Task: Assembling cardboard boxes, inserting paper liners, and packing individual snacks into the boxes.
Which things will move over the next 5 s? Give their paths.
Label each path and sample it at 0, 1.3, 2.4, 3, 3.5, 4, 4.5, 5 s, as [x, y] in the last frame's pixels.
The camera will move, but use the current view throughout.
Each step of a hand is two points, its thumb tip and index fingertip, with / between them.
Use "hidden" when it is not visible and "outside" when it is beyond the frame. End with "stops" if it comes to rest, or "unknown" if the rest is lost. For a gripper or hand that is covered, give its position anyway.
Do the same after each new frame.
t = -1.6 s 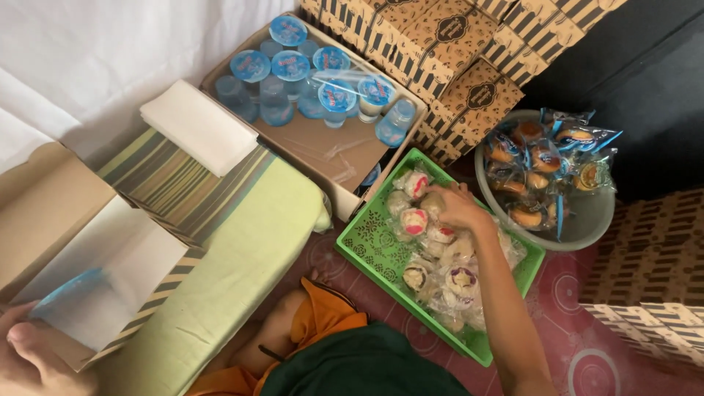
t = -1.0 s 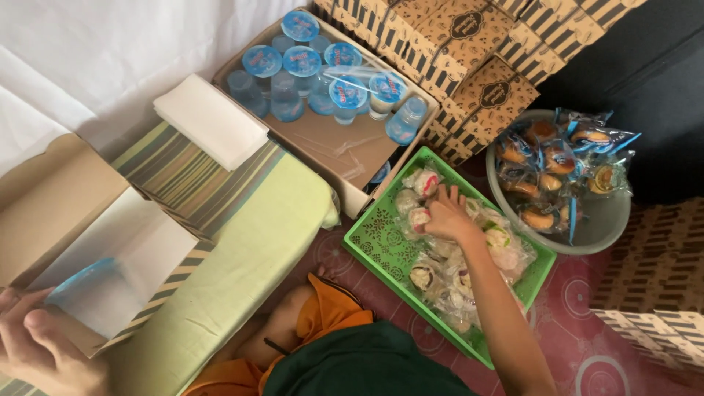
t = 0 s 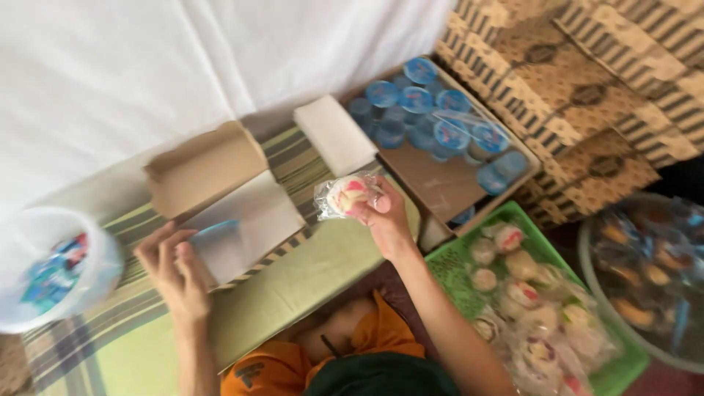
wrapped white cake with pink top: [349, 195] [348, 198] [331, 222] [327, 209] [322, 203] [335, 225] [329, 225] [332, 218]
left hand: [183, 244]/[194, 234] [316, 205]/[306, 207] [319, 192]/[309, 201] [301, 184]/[300, 194] [292, 183]/[294, 191] [329, 202]/[320, 203] [319, 195]/[315, 200] [312, 192]/[309, 188]
right hand: [351, 211]/[360, 180] [351, 202]/[362, 162] [328, 236]/[329, 201] [355, 195]/[362, 197] [346, 203]/[355, 184] [347, 201]/[355, 188] [345, 202]/[362, 205] [334, 214]/[343, 181]

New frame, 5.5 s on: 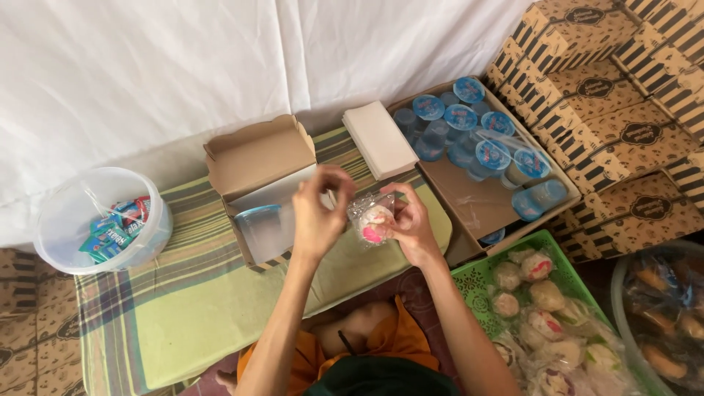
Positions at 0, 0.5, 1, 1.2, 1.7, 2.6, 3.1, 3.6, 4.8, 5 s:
wrapped white cake with pink top: [375, 223] [378, 226] [375, 214] [322, 210] [298, 236] [302, 234] [307, 228] stops
blue Susu Vanila bun packet: hidden hidden hidden hidden hidden hidden hidden [680, 307] [673, 290] [676, 297]
left hand: [348, 185]/[347, 180] [211, 212]/[198, 207] [236, 231]/[238, 215] [235, 231]/[237, 217] [233, 231]/[235, 218] [274, 265]/[269, 234] [286, 256]/[283, 241] [285, 250]/[283, 233] [270, 250]/[265, 238] [273, 248]/[268, 237]
right hand: [371, 231]/[384, 189] [370, 231]/[386, 187] [368, 215]/[377, 175] [313, 216]/[334, 153] [296, 234]/[292, 227] [311, 221]/[301, 222] [314, 212]/[306, 210] [488, 187]/[482, 189] [631, 291]/[668, 285] [636, 301]/[679, 300]

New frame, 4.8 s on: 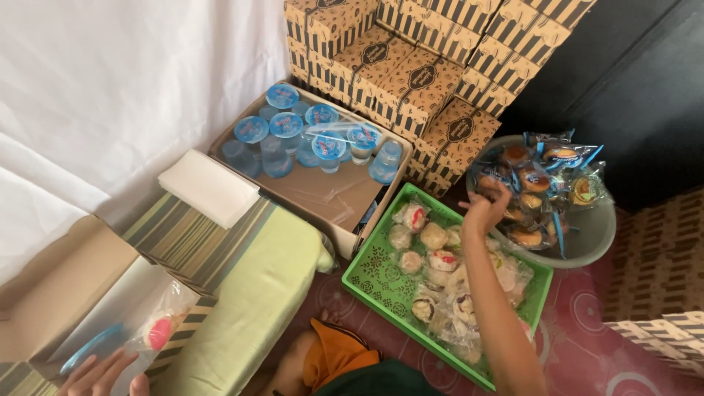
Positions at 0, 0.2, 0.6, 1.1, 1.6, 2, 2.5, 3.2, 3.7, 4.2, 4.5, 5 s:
blue Susu Vanila bun packet: [494, 187] [495, 193] [429, 165] [229, 268] [204, 273] [212, 263] [215, 266] [209, 273] [218, 271] [190, 306] [221, 264] [145, 282]
left hand: [140, 370]/[128, 361] [139, 369]/[128, 360] [143, 366]/[135, 361] [140, 375]/[132, 360] [138, 374]/[131, 361] [138, 374]/[128, 361] [133, 377]/[129, 362] [129, 379]/[126, 364] [127, 378]/[124, 366] [128, 379]/[124, 365] [127, 382]/[125, 368] [125, 384]/[121, 371]
right hand: [476, 200]/[494, 181] [480, 207]/[501, 192] [439, 204]/[449, 178] [262, 258]/[255, 228] [222, 297]/[190, 260] [225, 307]/[194, 269] [231, 308]/[211, 252] [225, 300]/[209, 251] [245, 271]/[244, 231] [226, 298]/[226, 234] [254, 243]/[265, 212] [201, 251]/[226, 215]

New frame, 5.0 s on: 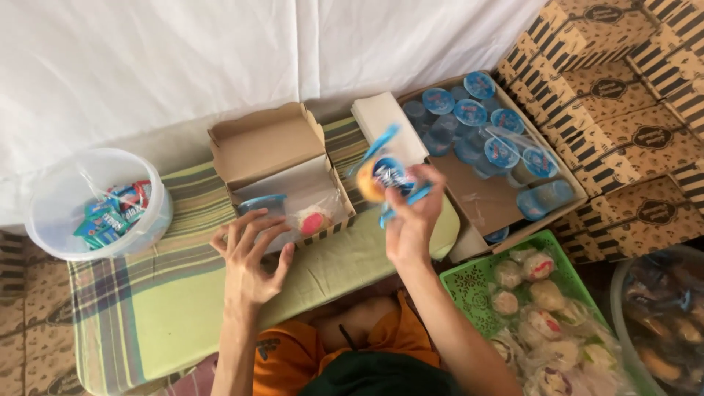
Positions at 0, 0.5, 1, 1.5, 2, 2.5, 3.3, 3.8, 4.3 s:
blue Susu Vanila bun packet: [387, 178] [299, 184] [302, 196] [303, 193] [301, 193] [301, 193] [306, 197] [311, 199] [312, 198]
left hand: [295, 243]/[292, 231] [295, 246]/[292, 235] [293, 243]/[290, 232] [292, 244]/[288, 229] [289, 239]/[284, 221] [287, 240]/[280, 211] [284, 236]/[273, 200] [287, 210]/[287, 186] [293, 206]/[286, 189]
right hand: [393, 181]/[426, 166] [303, 196]/[305, 161] [296, 187]/[294, 181] [308, 182]/[298, 174] [333, 169]/[320, 169] [333, 183]/[311, 172] [332, 215]/[315, 182] [334, 214]/[316, 182] [336, 208]/[315, 180]

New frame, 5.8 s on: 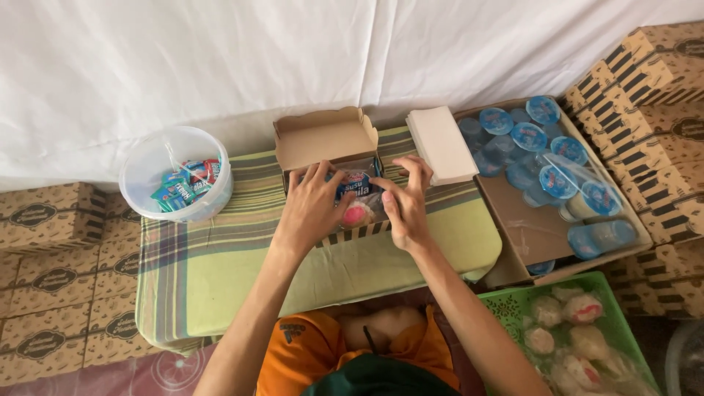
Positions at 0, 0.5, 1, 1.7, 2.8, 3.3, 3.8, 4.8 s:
red Relaxa candy packet: hidden hidden hidden [181, 176] [271, 146] [344, 170] [353, 173] [356, 180]
left hand: [351, 194]/[342, 184] [360, 203]/[357, 179] [201, 177]/[190, 181] [183, 186]/[182, 183] [285, 146]/[278, 141] [343, 162]/[359, 160] [348, 173]/[354, 164] [353, 185]/[354, 170]

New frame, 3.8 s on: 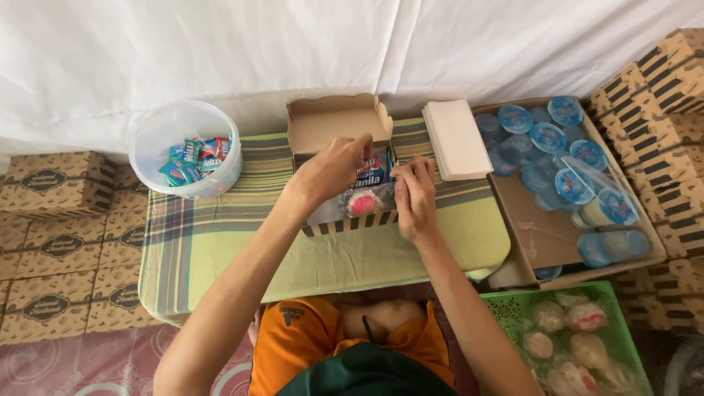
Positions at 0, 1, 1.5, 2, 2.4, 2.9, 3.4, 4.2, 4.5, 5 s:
open patterned cardboard snack box: [343, 166] [343, 166] [343, 166] [343, 166] [343, 166] [343, 163] [343, 177] [345, 171] [348, 171] [352, 183]
left hand: [361, 163]/[369, 154] [366, 175]/[367, 160] [370, 178]/[370, 155] [284, 153]/[273, 143] [290, 134]/[284, 125] [275, 154]/[278, 137] [282, 169]/[283, 152] [290, 165]/[288, 150] [280, 164]/[284, 153] [284, 171]/[282, 153]
right hand: [400, 181]/[387, 181] [399, 180]/[388, 180] [394, 184]/[385, 174] [391, 185]/[376, 166] [390, 186]/[372, 169] [406, 183]/[402, 154] [408, 176]/[408, 152] [395, 188]/[386, 157] [406, 179]/[396, 149] [402, 180]/[389, 158]

